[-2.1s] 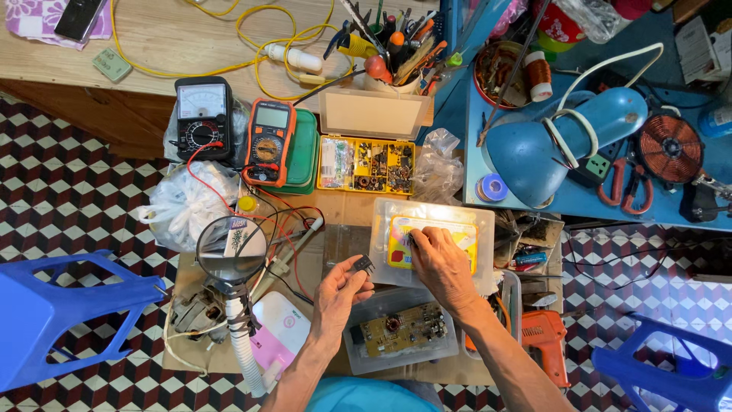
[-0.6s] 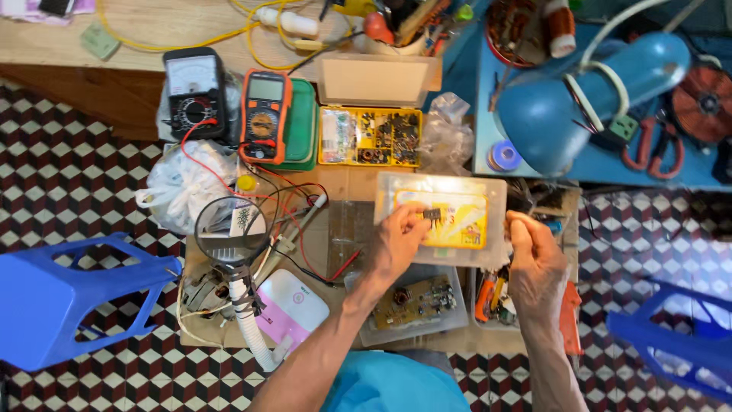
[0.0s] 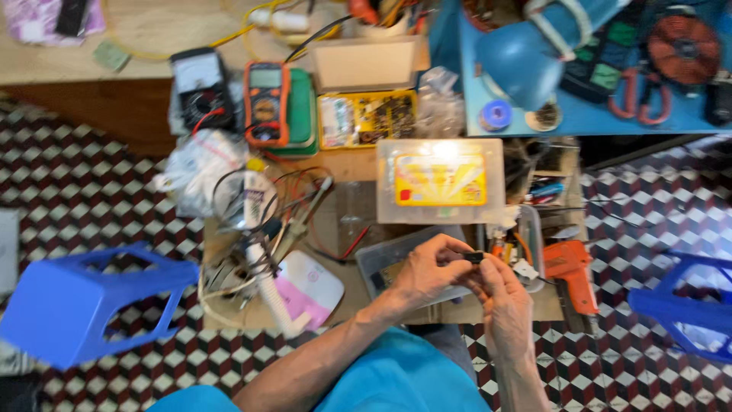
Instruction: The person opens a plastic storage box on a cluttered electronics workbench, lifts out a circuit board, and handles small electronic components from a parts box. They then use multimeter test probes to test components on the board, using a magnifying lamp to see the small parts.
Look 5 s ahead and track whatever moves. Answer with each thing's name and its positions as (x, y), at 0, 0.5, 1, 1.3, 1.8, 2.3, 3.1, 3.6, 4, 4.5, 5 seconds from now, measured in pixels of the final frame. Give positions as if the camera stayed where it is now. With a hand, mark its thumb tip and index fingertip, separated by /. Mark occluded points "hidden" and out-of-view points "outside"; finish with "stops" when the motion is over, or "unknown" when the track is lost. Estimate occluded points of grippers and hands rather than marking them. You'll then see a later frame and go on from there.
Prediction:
small black four-pin rectifier: (474, 257) (447, 302) (463, 325) (442, 307) (428, 284) (414, 291) (413, 281) (423, 189) (418, 177) (418, 177) (386, 249)
clear plastic box with yellow label: (439, 181) (439, 181) (439, 181) (439, 181) (439, 181) (439, 181) (439, 181) (439, 181) (439, 181) (436, 180) (408, 250)
left hand: (468, 263)/(466, 249) (446, 308)/(449, 297) (456, 333)/(455, 324) (440, 313)/(440, 306) (425, 289)/(424, 283) (409, 296)/(409, 288) (411, 285)/(410, 277) (393, 264)/(380, 241) (376, 228)/(368, 217) (389, 195)/(389, 189) (354, 272)/(359, 262)
right hand: (490, 267)/(476, 256) (460, 309)/(453, 302) (478, 333)/(467, 329) (456, 310)/(445, 308) (440, 285)/(431, 285) (424, 295)/(416, 294) (425, 283)/(420, 280) (437, 184)/(433, 189) (500, 231)/(493, 227) (508, 264)/(500, 259) (392, 264)/(390, 234)

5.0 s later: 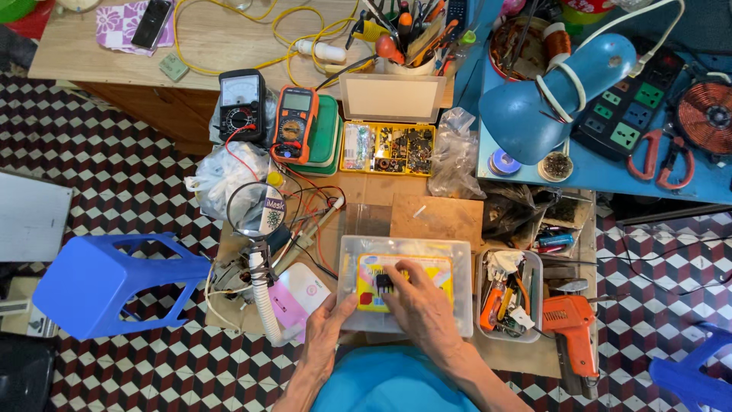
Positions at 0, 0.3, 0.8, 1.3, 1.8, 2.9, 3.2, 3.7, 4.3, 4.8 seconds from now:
small black four-pin rectifier: (384, 280) (370, 298) (390, 279) (435, 213) stops
clear plastic box with yellow label: (405, 285) (392, 307) (400, 299) (351, 281) (378, 150) (388, 146) stops
red test probe: (357, 263) (357, 263) (357, 263) (357, 263) (357, 263) (357, 263) (357, 263) (357, 263) (357, 263) (360, 248)
black test probe: (330, 279) (330, 279) (330, 279) (330, 279) (330, 279) (330, 279) (330, 279) hidden hidden (382, 259)
left hand: (350, 299)/(358, 289) (340, 326)/(347, 317) (346, 315)/(352, 307) (301, 308)/(310, 305) (340, 166)/(343, 166) (334, 283)/(340, 285) (336, 283)/(326, 272) (331, 250)/(317, 247) (338, 261)/(328, 261) (342, 243)/(349, 246)
right hand: (387, 297)/(388, 267) (374, 314)/(372, 294) (388, 291)/(394, 266) (435, 224)/(444, 204) (482, 276)/(503, 258) (519, 309)/(515, 311) (481, 288)/(479, 287) (466, 321)/(466, 310) (465, 317)/(466, 309) (404, 313)/(399, 306)

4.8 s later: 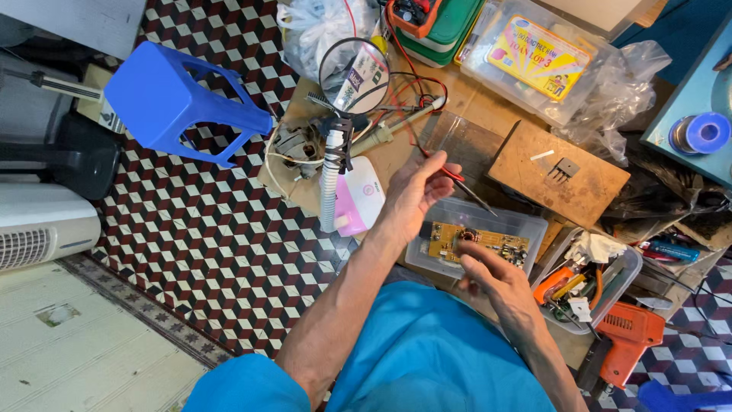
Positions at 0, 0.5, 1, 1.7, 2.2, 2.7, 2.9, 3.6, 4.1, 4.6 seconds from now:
black analog multimeter: outside outside outside outside outside outside outside (551, 39) (555, 25) (555, 25)
red test probe: (451, 174) (523, 164) (555, 140) outside (591, 220) (708, 253) (655, 248) (517, 280) (556, 227) (421, 172)
black test probe: (476, 198) (505, 195) (504, 174) hidden hidden hidden hidden hidden (532, 280) (580, 250)
left hand: (434, 160)/(438, 166) (477, 171)/(480, 172) (484, 147)/(487, 146) outside/(392, 11) outside outside outside (549, 34)/(536, 48) (561, 126)/(561, 143) (431, 174)/(438, 153)
right hand: (472, 263)/(463, 251) (540, 196)/(532, 173) (532, 158)/(520, 146) (708, 136)/(681, 134) (545, 222)/(532, 225) (556, 236)/(540, 236) (577, 250)/(559, 247) (547, 282)/(526, 275) (549, 252)/(520, 244) (574, 218)/(552, 219)

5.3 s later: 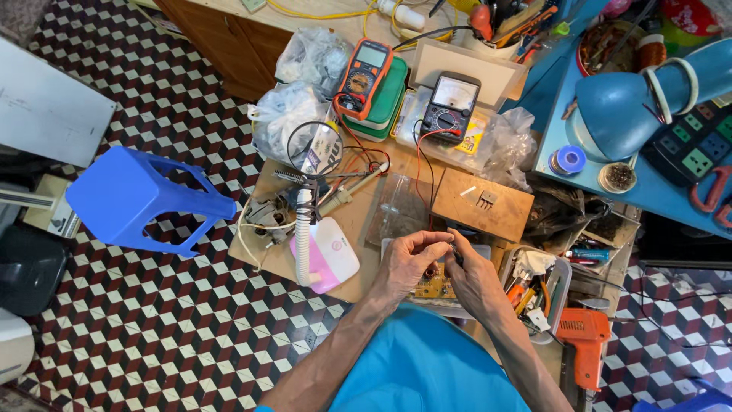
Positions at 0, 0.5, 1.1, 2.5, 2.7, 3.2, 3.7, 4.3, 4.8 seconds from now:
red test probe: hidden hidden (421, 245) (423, 249) (444, 255) (443, 209) (448, 216) (453, 221) (456, 224)
black test probe: (455, 251) (475, 260) (498, 270) hidden hidden (532, 266) (505, 253) stops
left hand: (442, 246)/(449, 242) (444, 241)/(445, 247) (425, 234)/(430, 226) (422, 243)/(442, 235) (442, 237)/(451, 229) (460, 219)/(459, 213) (463, 228)/(463, 223) (466, 230)/(466, 225) (469, 233)/(470, 226)
right hand: (448, 257)/(450, 232) (440, 254)/(443, 230) (492, 273)/(501, 254) (513, 303)/(516, 292) (509, 305)/(513, 293) (528, 263)/(527, 253) (498, 243)/(494, 237) stops

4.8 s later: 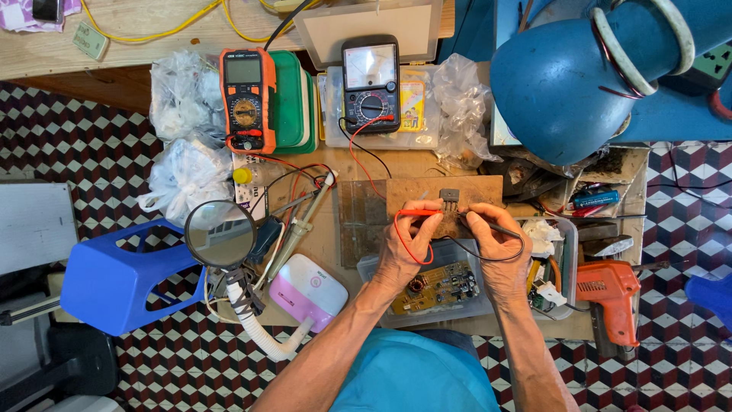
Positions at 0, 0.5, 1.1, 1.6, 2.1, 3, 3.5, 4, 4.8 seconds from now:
red test probe: (420, 212) (417, 208) (415, 208) (415, 208) (420, 206) (421, 195) (419, 196) (416, 211) (402, 194)
black test probe: (489, 224) (488, 223) (488, 222) (485, 222) (485, 221) (483, 210) (489, 212) (494, 209) (487, 221)
left hand: (436, 219)/(436, 208) (433, 213)/(435, 202) (432, 212)/(434, 202) (432, 213)/(433, 202) (436, 212)/(435, 202) (436, 198)/(435, 193) (435, 203)/(434, 198) (433, 211)/(434, 203) (414, 193)/(418, 189)

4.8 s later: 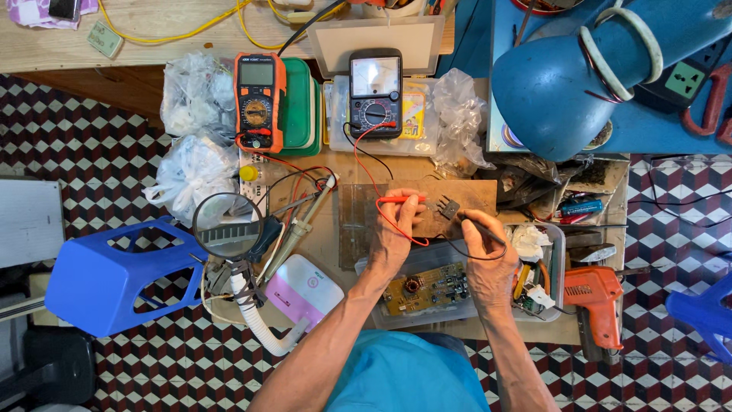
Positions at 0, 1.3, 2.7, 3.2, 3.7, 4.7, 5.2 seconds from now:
red test probe: (401, 199) (411, 207) (414, 199) stops
black test probe: (480, 227) (472, 213) (470, 206) (470, 205) (470, 203) (471, 203) (477, 201)
left hand: (412, 199)/(416, 196) (426, 206)/(428, 201) (428, 201)/(430, 196) (426, 198)/(431, 192) stops
right hand: (466, 227)/(466, 215) (455, 212)/(455, 203) (455, 205)/(455, 196) (457, 203)/(456, 194) (458, 202)/(457, 195) (457, 204)/(455, 195) (466, 197)/(463, 189)

